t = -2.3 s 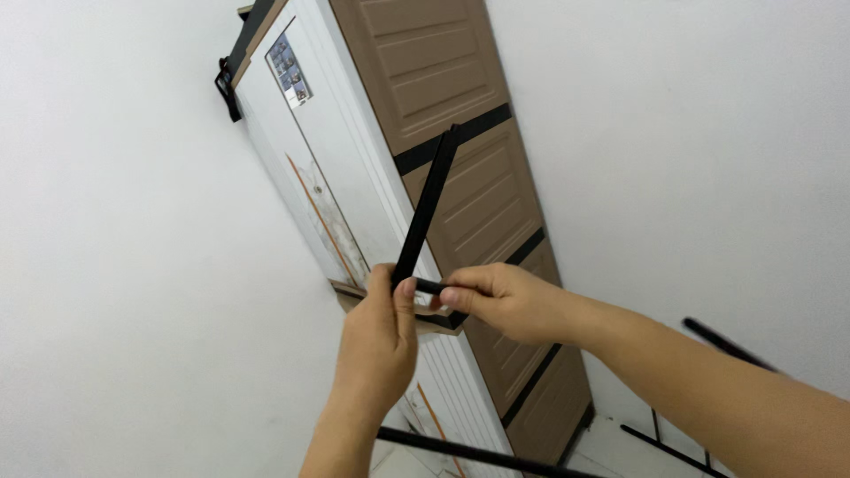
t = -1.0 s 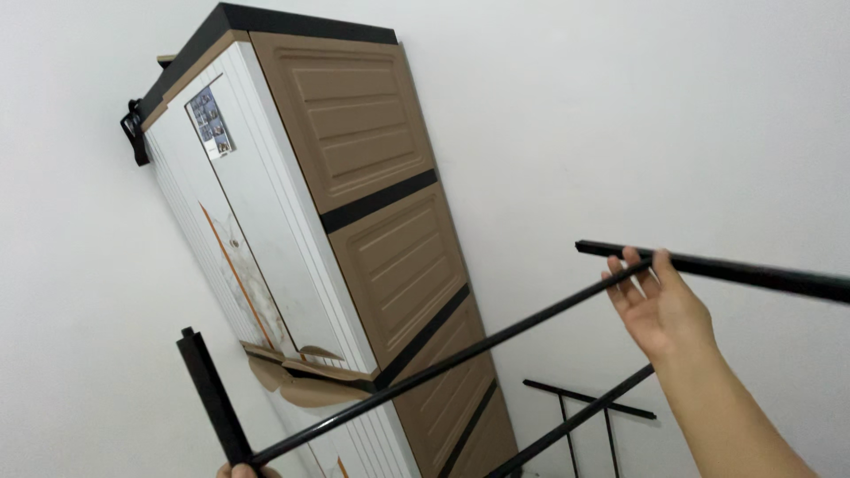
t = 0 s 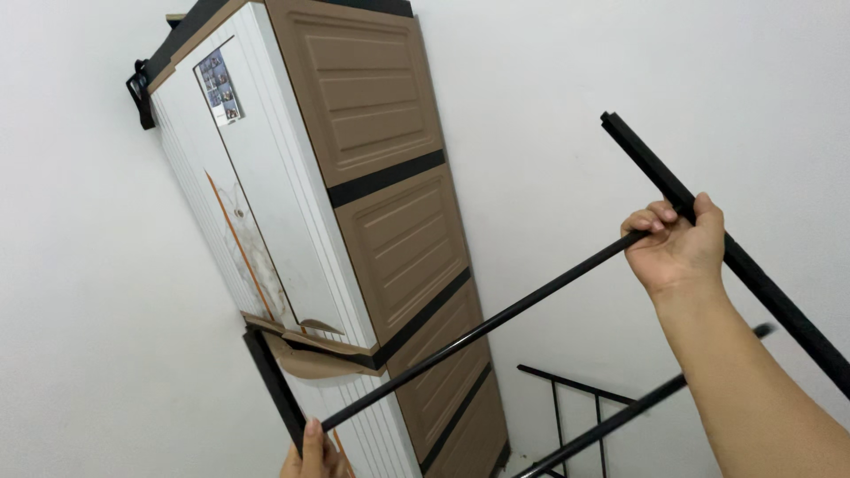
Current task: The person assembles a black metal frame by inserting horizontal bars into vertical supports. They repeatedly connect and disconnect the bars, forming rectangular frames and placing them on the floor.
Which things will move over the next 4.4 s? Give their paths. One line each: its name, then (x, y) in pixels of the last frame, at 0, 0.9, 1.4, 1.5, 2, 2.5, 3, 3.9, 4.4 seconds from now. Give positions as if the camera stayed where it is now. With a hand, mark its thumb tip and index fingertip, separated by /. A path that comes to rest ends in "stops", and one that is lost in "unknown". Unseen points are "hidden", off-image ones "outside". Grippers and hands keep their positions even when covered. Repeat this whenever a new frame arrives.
black metal frame with two crossbars: (545, 378) (575, 319) (584, 353) (571, 369) (549, 391) (538, 353) (524, 346) (578, 369) (593, 370)
left hand: (313, 424)/(327, 442) (422, 450)/outside (491, 236)/(480, 204) (524, 206)/(518, 162) (581, 269)/(567, 254) (513, 228)/(510, 229) (455, 219)/(462, 218) (453, 206)/(471, 203) (448, 217)/(458, 195)
right hand: (698, 206)/(678, 211) (624, 107)/(610, 130) (514, 198)/(497, 208) (478, 240)/(465, 237) (440, 313)/(440, 308) (562, 250)/(576, 226) (495, 240)/(492, 226) (491, 243)/(496, 228) (488, 239)/(485, 237)

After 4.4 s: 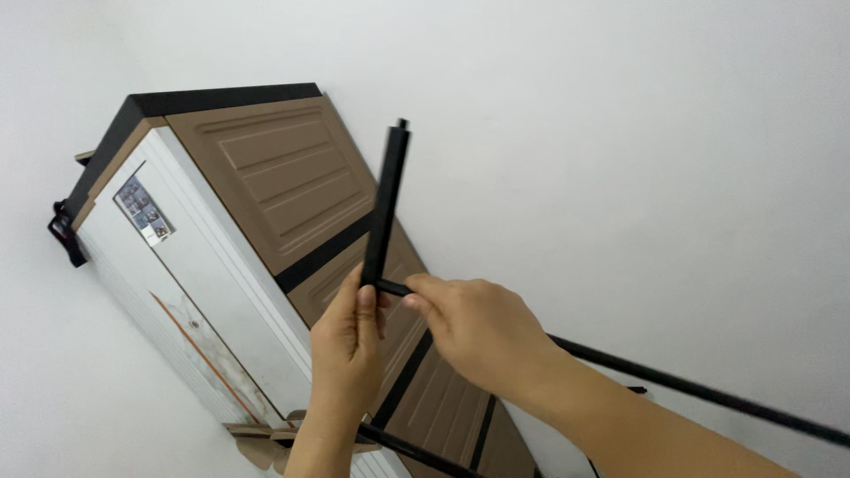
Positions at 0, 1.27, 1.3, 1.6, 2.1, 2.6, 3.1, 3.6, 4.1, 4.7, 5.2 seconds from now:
black metal frame with two crossbars: (531, 398) (553, 373) (553, 374) (548, 387) (553, 398) (548, 396) (532, 399) (472, 422) (484, 411) (438, 430) (386, 447)
left hand: (370, 288)/(379, 262) (333, 295)/(353, 275) (333, 295)/(352, 275) (329, 296)/(351, 280) (329, 294)/(354, 278) (341, 297)/(362, 279) (356, 297)/(361, 275) (397, 274)/(399, 264) (445, 214)/(438, 233) (395, 242)/(392, 242) (273, 424)/(232, 416)
right hand: (408, 302)/(410, 297) (391, 290)/(415, 309) (389, 291)/(416, 311) (386, 295)/(413, 309) (377, 313)/(404, 319) (380, 313)/(403, 322) (368, 303)/(396, 313) (410, 286)/(405, 299) (448, 248)/(441, 263) (408, 273)/(402, 283) (413, 293)/(398, 305)

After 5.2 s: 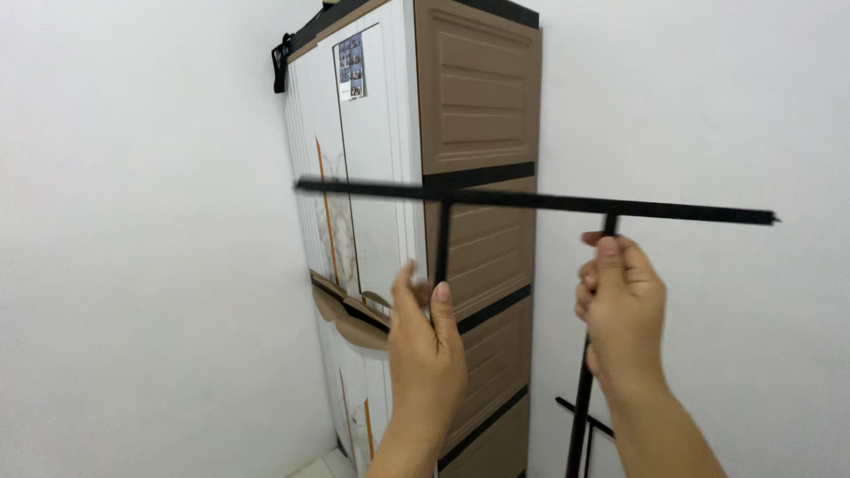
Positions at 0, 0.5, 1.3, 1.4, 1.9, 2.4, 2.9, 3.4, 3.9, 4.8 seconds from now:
black metal frame with two crossbars: (515, 358) (470, 367) (478, 323) (483, 306) (465, 258) (509, 240) (502, 252) (473, 238) (495, 230) (529, 330)
left hand: (441, 283)/(405, 260) (388, 255)/(401, 293) (412, 344)/(420, 353) (408, 347)/(417, 360) (408, 259)/(422, 276) (432, 306)/(446, 346) (422, 303)/(429, 344) (412, 288)/(427, 318) (432, 318)/(442, 352) (418, 368)/(416, 389)
right hand: (603, 244)/(577, 249) (535, 225)/(513, 238) (573, 196)/(558, 203) (579, 184)/(562, 191) (520, 297)/(523, 286) (557, 291)/(545, 313) (573, 284)/(568, 323) (531, 312)/(518, 324) (554, 311)/(545, 336) (655, 290)/(719, 259)

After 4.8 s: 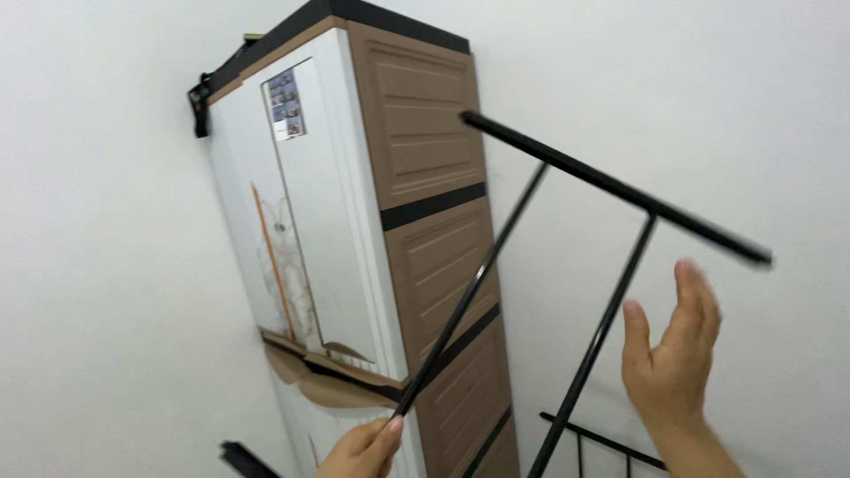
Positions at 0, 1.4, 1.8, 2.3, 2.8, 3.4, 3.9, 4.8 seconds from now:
black metal frame with two crossbars: (505, 358) (530, 388) (532, 377) (542, 403) (525, 420) (530, 435) (527, 378) (542, 340)
left hand: (397, 425)/(398, 449) (312, 369)/(330, 384) (309, 359)/(328, 375) (304, 338)/(324, 362) (331, 356)/(333, 375) (311, 416)/(331, 430) (314, 360)/(340, 361) (323, 320)/(341, 321)
right hand: (628, 305)/(678, 266) (734, 331)/(708, 349) (741, 318)/(706, 333) (745, 296)/(733, 317) (693, 320)/(703, 351) (697, 373)/(687, 384) (727, 344)/(707, 344) (741, 299)/(724, 303)

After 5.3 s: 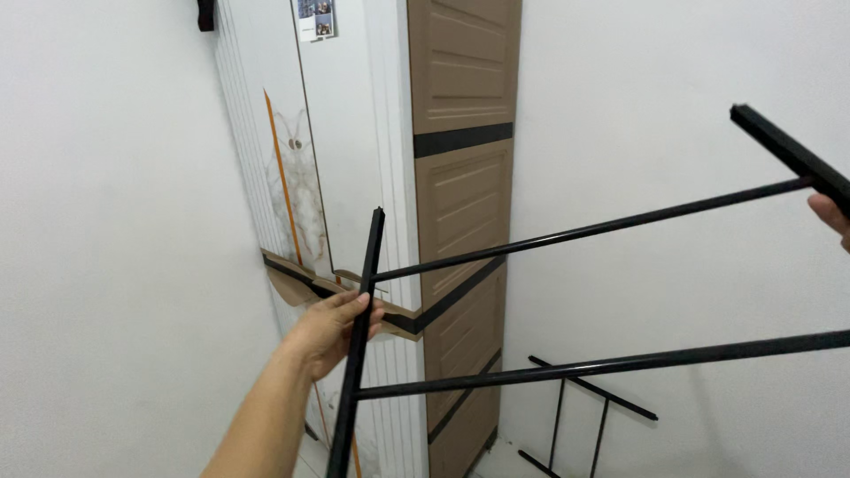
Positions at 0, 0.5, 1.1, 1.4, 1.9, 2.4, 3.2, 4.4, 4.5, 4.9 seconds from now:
black metal frame with two crossbars: (584, 299) (577, 327) (561, 346) (549, 371) (526, 399) (522, 426) (548, 456) (579, 444) (572, 448) (554, 448)
left hand: (365, 295)/(374, 295) (406, 362)/(410, 360) (496, 345)/(485, 329) (549, 362)/(517, 315) (549, 437)/(516, 375) outside/(542, 415) outside/(566, 427) (474, 289)/(479, 279) (476, 290)/(480, 276) (459, 293)/(468, 277)
right hand: (808, 179)/(779, 170) (772, 187)/(746, 158) (602, 273)/(610, 233) (535, 308)/(554, 272) (523, 361)/(543, 326) (552, 447)/(549, 431) (575, 455)/(571, 445) (596, 399)/(600, 397) (587, 402)/(590, 402) (569, 406)/(571, 403)

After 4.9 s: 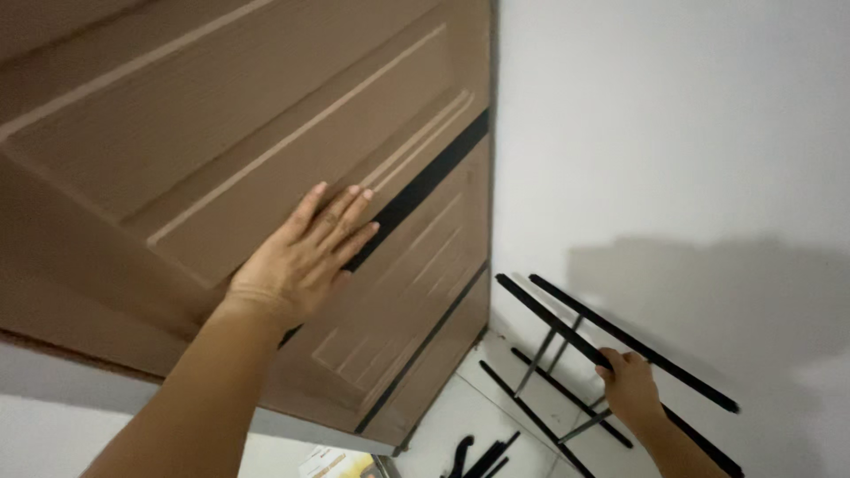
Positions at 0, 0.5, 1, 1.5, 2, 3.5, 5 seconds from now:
black metal frame with two crossbars: (568, 392) (549, 390) (574, 396) (578, 380) (585, 396) stops
left hand: (352, 278)/(381, 222) (310, 290)/(350, 241) (315, 283)/(344, 236) (319, 275)/(348, 229) (301, 274)/(342, 230) outside outside
right hand: (599, 365)/(603, 354) (585, 374)/(588, 369) (618, 387)/(621, 357) (618, 399)/(624, 357) (610, 405)/(615, 362) outside outside

